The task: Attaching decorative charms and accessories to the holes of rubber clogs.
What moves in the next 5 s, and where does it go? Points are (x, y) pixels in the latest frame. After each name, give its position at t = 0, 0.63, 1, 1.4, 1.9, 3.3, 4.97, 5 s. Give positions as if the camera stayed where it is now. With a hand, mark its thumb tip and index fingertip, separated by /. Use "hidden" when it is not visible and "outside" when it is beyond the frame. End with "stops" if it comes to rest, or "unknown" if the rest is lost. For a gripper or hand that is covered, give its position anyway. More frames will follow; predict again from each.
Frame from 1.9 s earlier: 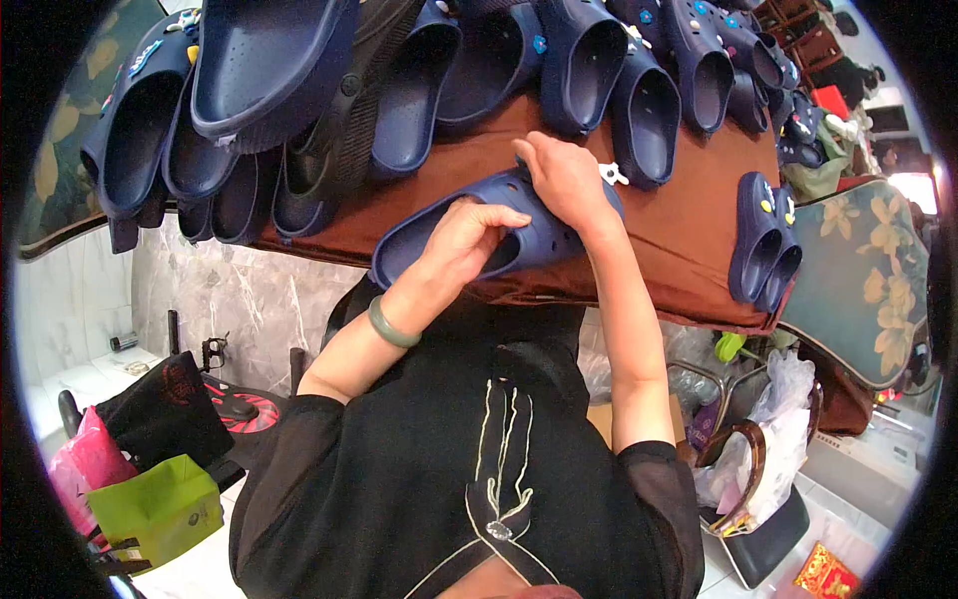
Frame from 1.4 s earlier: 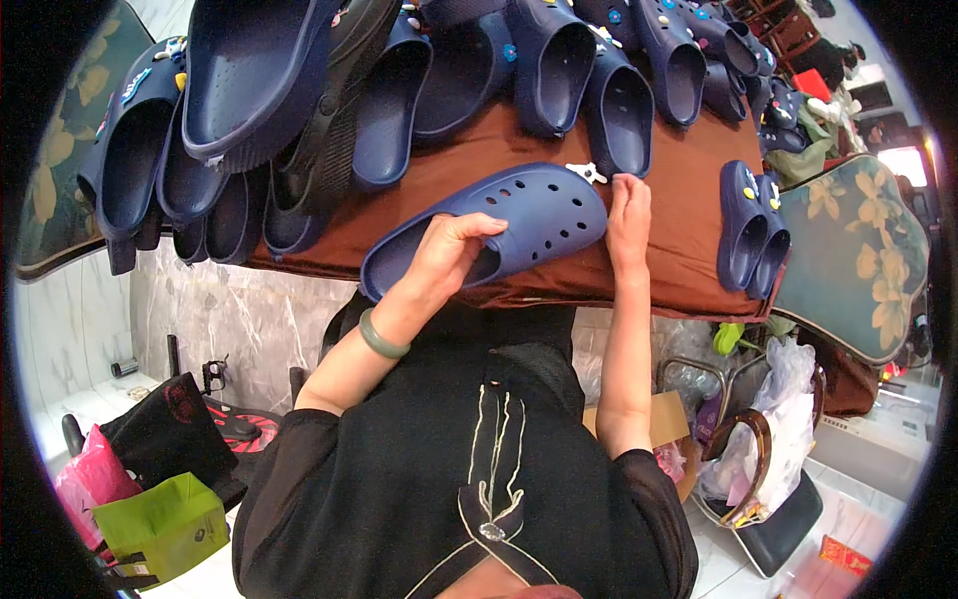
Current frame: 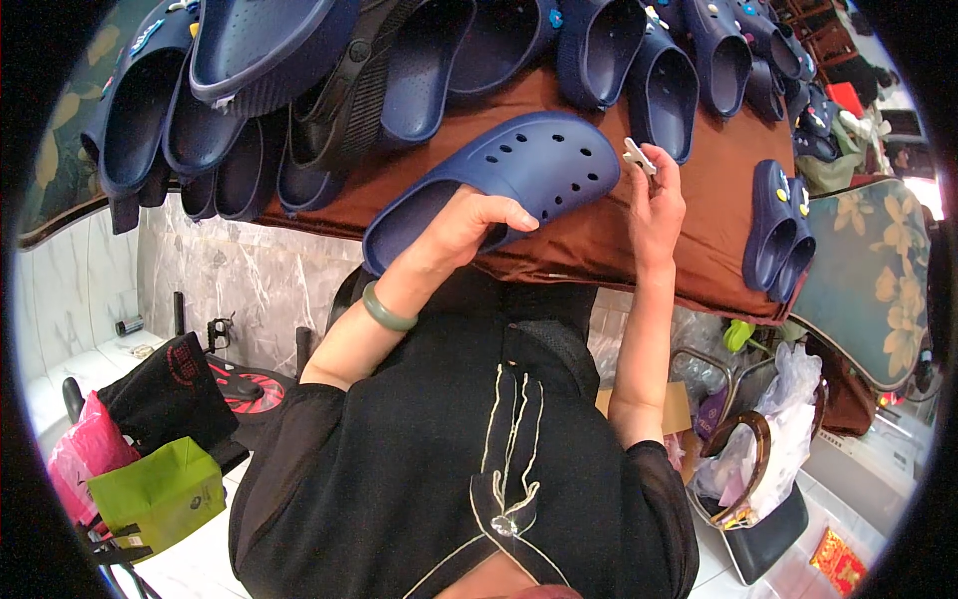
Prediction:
navy blue rubber clog: (489, 186) (483, 184) (480, 184) (479, 185) (495, 188) (489, 184) (465, 176) (466, 175)
white bunny charm: (638, 156) (573, 145) (566, 142) (571, 137) (586, 158) (589, 149) hidden hidden
blue flower charm: hidden hidden hidden hidden (643, 189) (642, 188) (496, 135) (497, 134)
left hand: (528, 224)/(545, 166) (525, 229)/(542, 185) (521, 228)/(539, 176) (527, 212)/(544, 183) (517, 250)/(538, 201) (533, 207)/(542, 153) (530, 192)/(533, 159) (531, 192)/(534, 160)
right hand: (636, 163)/(641, 151) (591, 170)/(594, 143) (604, 164)/(586, 140) (593, 154)/(589, 140) (587, 160)/(580, 126) (643, 188)/(647, 178) (538, 154)/(512, 129) (540, 153)/(512, 126)

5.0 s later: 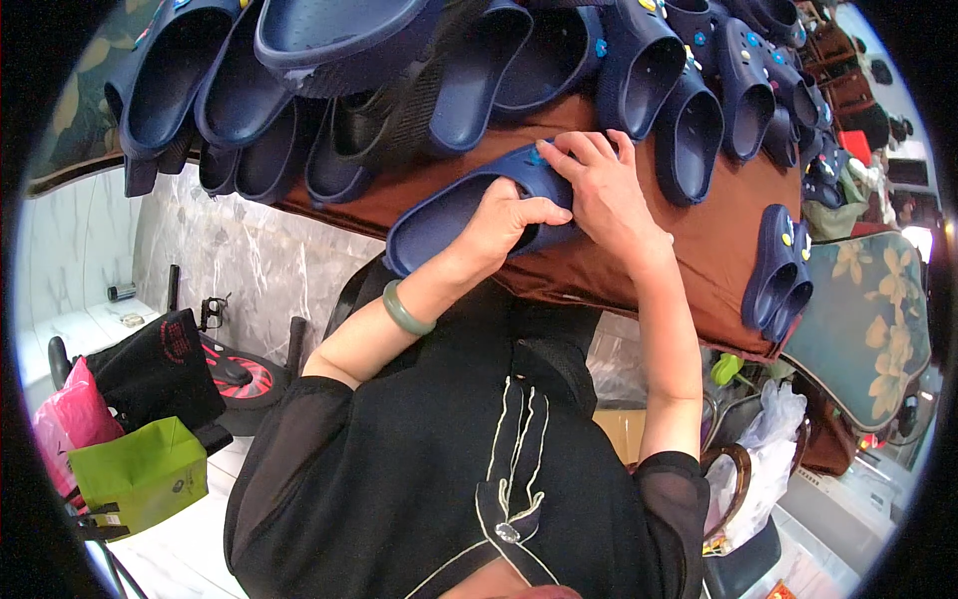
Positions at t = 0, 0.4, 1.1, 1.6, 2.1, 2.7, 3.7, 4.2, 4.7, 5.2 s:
navy blue rubber clog: (501, 190) (509, 195) (525, 201) (526, 199) (524, 197) (532, 201) (533, 195) (528, 195) (522, 198) (517, 197)
small white round charm: hidden hidden (667, 235) (591, 217) (586, 218) (599, 230) (592, 212) (588, 219) (590, 220) (592, 226)
left hand: (563, 215)/(567, 185) (567, 224)/(572, 180) (565, 197)/(573, 185) (563, 195)/(574, 188) (562, 210)/(577, 204) (544, 205)/(555, 202) (558, 217)/(571, 187) (560, 222)/(574, 196) (564, 227)/(576, 196) (568, 229)/(579, 200)
right hand: (573, 178)/(550, 148) (579, 184)/(559, 163) (661, 237)/(669, 226) (579, 224)/(599, 210) (579, 246)/(584, 218) (599, 229)/(605, 214) (579, 221)/(595, 209) (581, 230)/(591, 213) (601, 241)/(591, 220) (593, 237)/(603, 220)

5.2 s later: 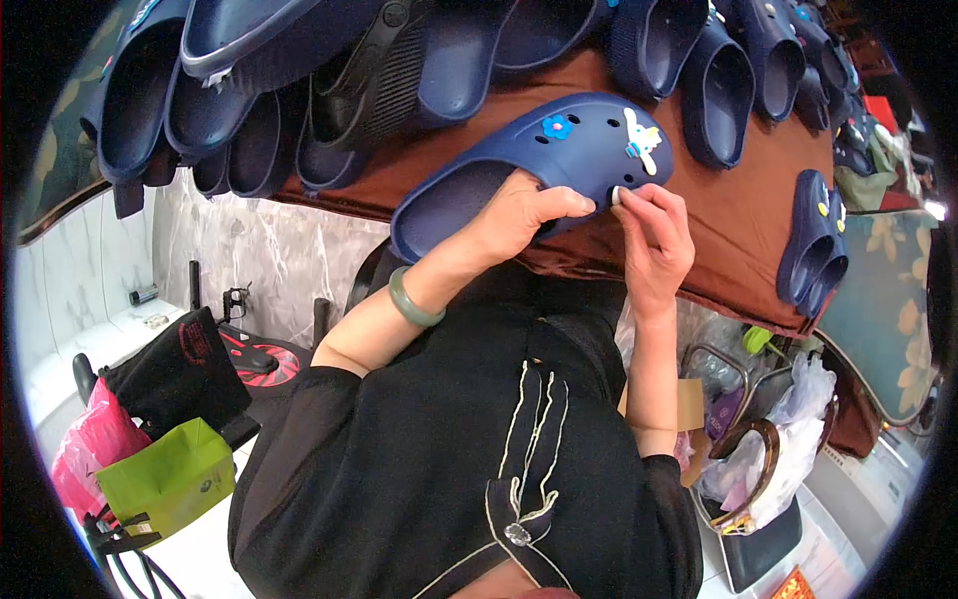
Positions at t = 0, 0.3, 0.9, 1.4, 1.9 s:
navy blue rubber clog: (528, 168) (528, 170) (541, 161) (536, 162) (701, 219)
white bunny charm: (642, 141) (639, 139) (622, 128) (609, 115) (752, 189)
blue flower charm: (557, 127) (554, 126) (538, 116) (526, 115) (675, 197)
small white round charm: (615, 196) (613, 190) (595, 176) (601, 177) (724, 246)
left hand: (587, 201)/(599, 167) (585, 201)/(601, 175) (555, 188)/(570, 167) (540, 194)/(550, 166) (676, 310)/(689, 278)
right hand: (617, 207)/(627, 189) (628, 211)/(617, 187) (592, 222)/(599, 185) (585, 219)/(611, 180) (646, 280)/(718, 263)

